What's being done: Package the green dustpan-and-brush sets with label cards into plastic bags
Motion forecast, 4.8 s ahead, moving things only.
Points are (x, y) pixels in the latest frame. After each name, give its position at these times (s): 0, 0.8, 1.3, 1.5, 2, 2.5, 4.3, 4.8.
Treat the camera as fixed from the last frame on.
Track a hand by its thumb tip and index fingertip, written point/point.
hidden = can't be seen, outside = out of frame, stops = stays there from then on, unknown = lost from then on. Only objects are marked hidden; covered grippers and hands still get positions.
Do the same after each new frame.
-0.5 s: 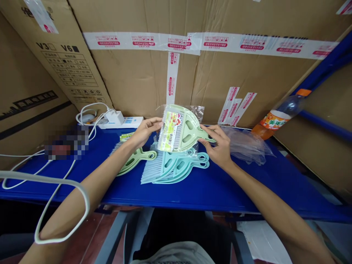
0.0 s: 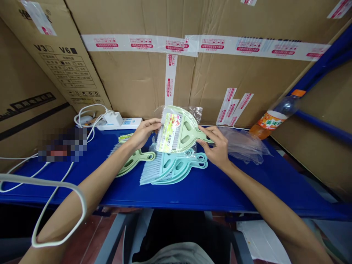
green dustpan-and-brush set: (184, 131) (182, 134) (195, 118) (201, 114) (185, 123) (179, 131) (125, 156) (130, 160)
stack of green dustpan sets: (133, 161) (133, 161) (133, 161) (133, 161) (133, 161) (133, 161) (133, 161) (128, 173)
yellow label card: (170, 131) (167, 136) (140, 116) (133, 129) (140, 134) stops
clear plastic bag: (183, 123) (180, 125) (192, 112) (198, 111) (183, 118) (179, 124) (229, 140) (234, 141)
left hand: (164, 125)/(165, 125) (167, 129)/(164, 131) (145, 118)/(144, 113) (139, 128)/(141, 123) (152, 118)/(154, 115) (165, 128)/(164, 127) (118, 149)/(112, 151) (126, 156)/(115, 147)
right hand: (198, 138)/(197, 125) (195, 141)/(195, 128) (210, 128)/(213, 116) (216, 124)/(219, 114) (204, 133)/(205, 120) (196, 139)/(197, 128) (240, 131)/(236, 127) (184, 171)/(175, 147)

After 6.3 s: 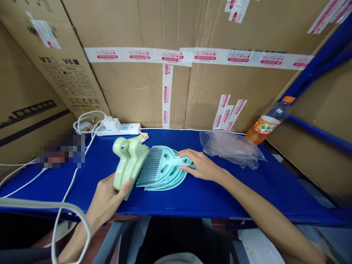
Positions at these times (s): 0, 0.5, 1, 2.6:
green dustpan-and-brush set: (129, 161) (164, 161) (179, 160) (176, 128)
stack of green dustpan sets: (137, 163) (168, 172) (175, 171) (172, 133)
stack of blue dustpan sets: (166, 169) (177, 177) (181, 179) (174, 142)
yellow label card: (142, 137) (142, 137) (142, 137) (134, 142)
bunch of yellow label cards: (141, 138) (141, 138) (141, 138) (132, 145)
left hand: (132, 176)/(125, 188) (162, 181)/(164, 157) (168, 186)/(176, 155) (137, 146)/(134, 140)
right hand: (180, 168)/(178, 158) (184, 168)/(178, 148) (205, 186)/(189, 161) (171, 157)/(174, 130)

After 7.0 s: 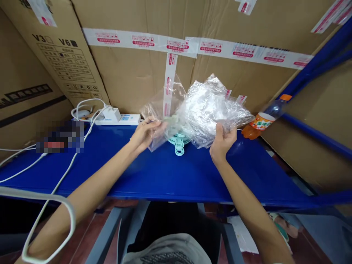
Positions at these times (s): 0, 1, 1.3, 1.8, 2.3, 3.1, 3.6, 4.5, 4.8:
bunch of clear plastic bags: (209, 111) (168, 125) (177, 131) (175, 131) (179, 133) (174, 138) (174, 143) (170, 156) (173, 156)
left hand: (161, 124)/(155, 120) (147, 109)/(137, 105) (159, 119)/(150, 107) (159, 118)/(155, 118) (164, 129)/(159, 118) (157, 147)/(155, 117) (161, 150)/(156, 132) (159, 156)/(154, 138) (163, 156)/(157, 146)
right hand: (217, 123)/(222, 117) (185, 159)/(182, 126) (186, 141)/(189, 129) (180, 147)/(191, 121) (195, 141)/(209, 113) (184, 149)/(189, 128) (185, 155)/(189, 137) (187, 159)/(191, 138) (188, 155)/(188, 144)

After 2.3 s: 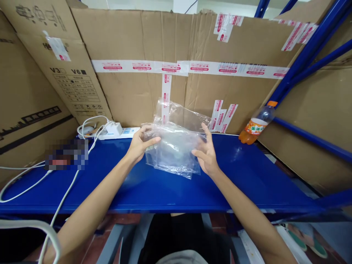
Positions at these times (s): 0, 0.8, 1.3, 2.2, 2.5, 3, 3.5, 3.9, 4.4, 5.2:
bunch of clear plastic bags: (176, 142) (172, 148) (172, 152) (168, 165) (171, 165) (159, 181) (136, 173) (127, 148) (144, 167) (152, 171)
left hand: (162, 139)/(157, 130) (156, 157)/(154, 129) (160, 160)/(155, 143) (158, 165)/(153, 149) (161, 165)/(156, 156) (149, 171)/(139, 155) (127, 164)/(112, 149) (120, 151)/(100, 136) (126, 161)/(120, 152) (139, 166)/(115, 151)
right hand: (191, 149)/(203, 123) (181, 157)/(185, 138) (182, 163)/(186, 146) (185, 167)/(188, 146) (185, 163)/(186, 152) (178, 170)/(190, 145) (155, 160)/(154, 150) (152, 170)/(167, 136) (175, 175)/(173, 160) (168, 156)/(171, 165)

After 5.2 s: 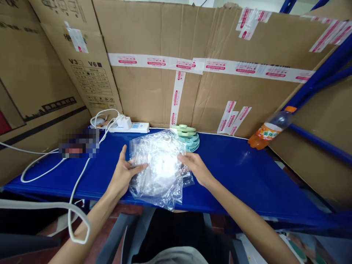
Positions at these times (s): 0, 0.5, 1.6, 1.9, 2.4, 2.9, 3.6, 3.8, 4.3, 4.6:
bunch of clear plastic bags: (160, 168) (159, 165) (165, 159) (166, 167) (174, 174) (203, 166) (173, 234) (165, 228) (166, 172) (146, 161)
left hand: (148, 162)/(126, 145) (150, 162)/(131, 140) (152, 160)/(147, 153) (155, 162)/(151, 159) (163, 167)/(148, 153) (185, 178)/(164, 150) (178, 192)/(175, 192) (167, 186)/(165, 188) (172, 153)/(171, 147) (153, 142)/(151, 135)
right hand: (178, 155)/(179, 164) (177, 159)/(175, 161) (180, 158)/(182, 149) (180, 162)/(180, 160) (188, 173)/(199, 141) (215, 181)/(207, 166) (210, 211)/(194, 217) (203, 214)/(185, 215) (194, 170)/(192, 165) (177, 179)/(172, 170)

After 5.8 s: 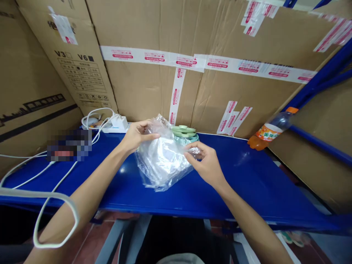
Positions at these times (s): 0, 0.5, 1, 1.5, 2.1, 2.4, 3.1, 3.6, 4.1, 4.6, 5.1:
bunch of yellow label cards: (154, 147) (154, 147) (154, 147) (154, 147) (154, 147) (154, 147) (154, 147) (154, 147) (154, 147) (150, 155) (159, 160)
bunch of clear plastic bags: (164, 155) (168, 150) (157, 163) (170, 130) (171, 143) (173, 141) (167, 146) (164, 149) (127, 147) (116, 147) (120, 145)
left hand: (162, 136)/(159, 129) (157, 141)/(154, 122) (152, 149)/(155, 136) (134, 116)/(154, 125) (159, 146)/(158, 136) (158, 143)/(160, 131) (157, 147)/(157, 138) (156, 142)/(156, 137) (131, 136)/(127, 135) (107, 143)/(104, 139) (113, 141)/(112, 137)
right hand: (184, 151)/(185, 148) (175, 152)/(181, 138) (166, 144)/(166, 113) (185, 139)/(183, 133) (176, 159)/(168, 149) (178, 159)/(172, 138) (172, 168)/(162, 151) (170, 170)/(163, 146) (163, 164)/(161, 144) (155, 156)/(150, 147) (159, 168)/(156, 159)

